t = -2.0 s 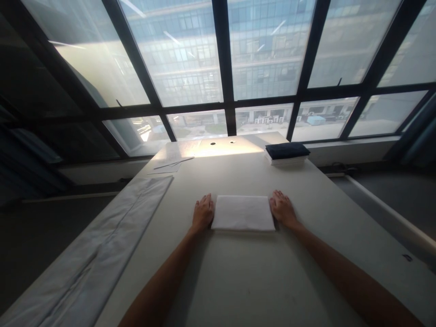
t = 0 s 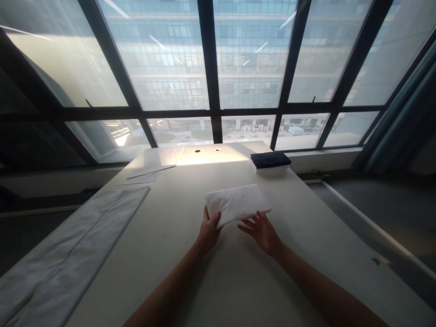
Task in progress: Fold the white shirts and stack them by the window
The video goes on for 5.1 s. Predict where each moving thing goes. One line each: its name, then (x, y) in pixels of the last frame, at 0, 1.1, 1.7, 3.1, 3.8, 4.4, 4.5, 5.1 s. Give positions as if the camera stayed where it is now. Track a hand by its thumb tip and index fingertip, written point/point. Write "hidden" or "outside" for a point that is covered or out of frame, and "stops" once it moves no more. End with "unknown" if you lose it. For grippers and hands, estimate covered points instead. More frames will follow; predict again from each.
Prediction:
folded white shirt: (237, 203) (272, 151) (269, 157) stops
white long-sleeved shirt: (76, 242) (76, 242) (76, 242) (76, 242) (76, 242) (72, 288) (89, 283) (188, 236)
left hand: (222, 210)/(213, 199) (223, 211)/(223, 206) (225, 213)/(225, 208) (227, 215)/(230, 212) (150, 237)/(157, 229) (86, 295)/(99, 274) (100, 298)/(113, 275) (205, 235)/(208, 223)
right hand: (258, 211)/(253, 210) (279, 150)/(280, 148) (279, 156)/(282, 154) (232, 218)/(228, 205) (231, 215)/(230, 207) (231, 215)/(231, 207) (231, 215)/(231, 207) (230, 212)/(229, 204)

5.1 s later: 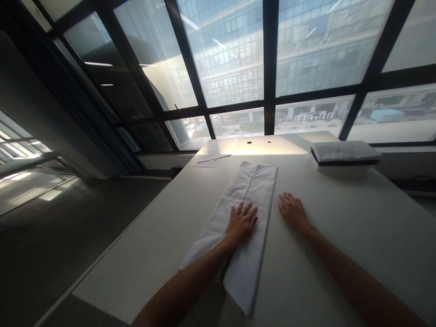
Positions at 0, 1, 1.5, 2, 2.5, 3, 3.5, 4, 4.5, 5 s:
white long-sleeved shirt: (240, 214) (264, 197) (258, 198) (255, 198) (251, 200) (256, 202) (261, 202) (263, 206) stops
left hand: (256, 218)/(259, 208) (259, 194)/(258, 188) (232, 182)/(232, 182) (230, 188)/(231, 183) (247, 201)/(245, 191) (246, 201)/(245, 192) unknown
right hand: (281, 204)/(280, 196) (273, 208)/(270, 197) (272, 208)/(270, 197) (272, 208)/(270, 197) (256, 206)/(258, 197) (295, 187)/(297, 180) (293, 198)/(295, 189) (292, 199)/(296, 189) (294, 203)/(297, 193) (294, 203)/(297, 193)

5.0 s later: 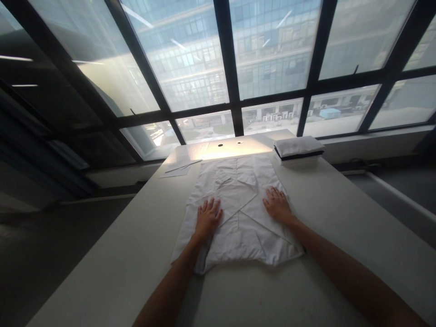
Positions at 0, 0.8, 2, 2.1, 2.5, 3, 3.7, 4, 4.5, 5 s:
white long-sleeved shirt: (238, 209) (238, 208) (239, 192) (239, 192) (240, 192) (238, 197) (241, 196) stops
left hand: (220, 210)/(219, 201) (221, 210)/(219, 201) (223, 200)/(224, 195) (223, 208)/(224, 205) (223, 219)/(221, 204) (225, 260)/(233, 256) (243, 217)/(245, 205) (245, 221)/(247, 209) (248, 225)/(249, 212) (243, 219)/(245, 206)
right hand: (265, 199)/(267, 189) (266, 199)/(267, 189) (262, 194)/(260, 189) (260, 201)/(258, 199) (257, 212)/(253, 202) (269, 250)/(262, 254) (246, 216)/(246, 204) (250, 221)/(252, 206) (255, 195)/(254, 190) (250, 179)/(253, 176)

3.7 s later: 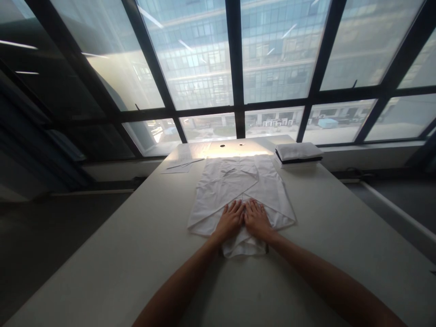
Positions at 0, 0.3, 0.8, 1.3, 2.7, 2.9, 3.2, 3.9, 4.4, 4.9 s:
left hand: (243, 215)/(245, 205) (245, 219)/(247, 208) (247, 223)/(249, 211) (243, 217)/(246, 205) (156, 199)/(154, 200) (135, 197)/(130, 193) (181, 206)/(180, 197) (167, 218)/(168, 208) (220, 208)/(220, 199) (231, 210)/(230, 200)
right hand: (246, 214)/(246, 203) (249, 220)/(252, 206) (256, 195)/(255, 190) (251, 180)/(253, 177) (254, 206)/(254, 198) (255, 206)/(254, 197) (255, 206)/(255, 198) (256, 207)/(256, 198) (256, 206)/(255, 198) (246, 202)/(245, 195)

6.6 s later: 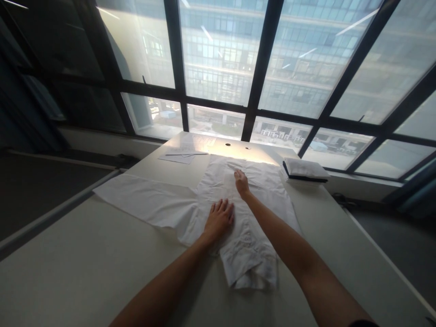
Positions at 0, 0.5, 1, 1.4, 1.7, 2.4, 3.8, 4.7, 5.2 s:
left hand: (232, 215)/(233, 205) (230, 214)/(232, 204) (229, 213)/(229, 203) (228, 212)/(228, 202) (228, 213)/(228, 202) (228, 212)/(228, 202) (230, 222)/(230, 209) (243, 220)/(246, 208) (231, 217)/(231, 204)
right hand: (235, 172)/(234, 169) (327, 186)/(324, 180) (344, 211)/(342, 208) (289, 213)/(290, 205) (310, 217)/(310, 210) (304, 210)/(304, 203) (298, 215)/(301, 208) (245, 214)/(245, 204) (261, 214)/(263, 204)

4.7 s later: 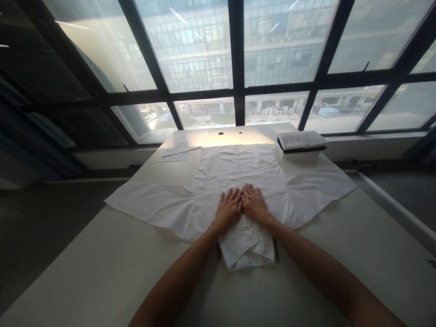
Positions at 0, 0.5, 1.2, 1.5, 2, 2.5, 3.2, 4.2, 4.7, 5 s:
white long-sleeved shirt: (240, 188) (240, 188) (240, 188) (240, 188) (240, 188) (240, 188) (242, 191) (242, 195) stops
left hand: (241, 203)/(243, 191) (229, 202)/(229, 190) (218, 201)/(217, 193) (245, 220)/(245, 204) (243, 216)/(244, 204) (243, 215)/(245, 204) (236, 213)/(239, 206) (231, 217)/(237, 209) stops
right hand: (243, 197)/(242, 188) (260, 194)/(261, 184) (270, 192)/(270, 183) (246, 211)/(243, 199) (251, 207)/(249, 195) (254, 206)/(252, 194) (253, 206)/(252, 194) (256, 212)/(253, 200) stops

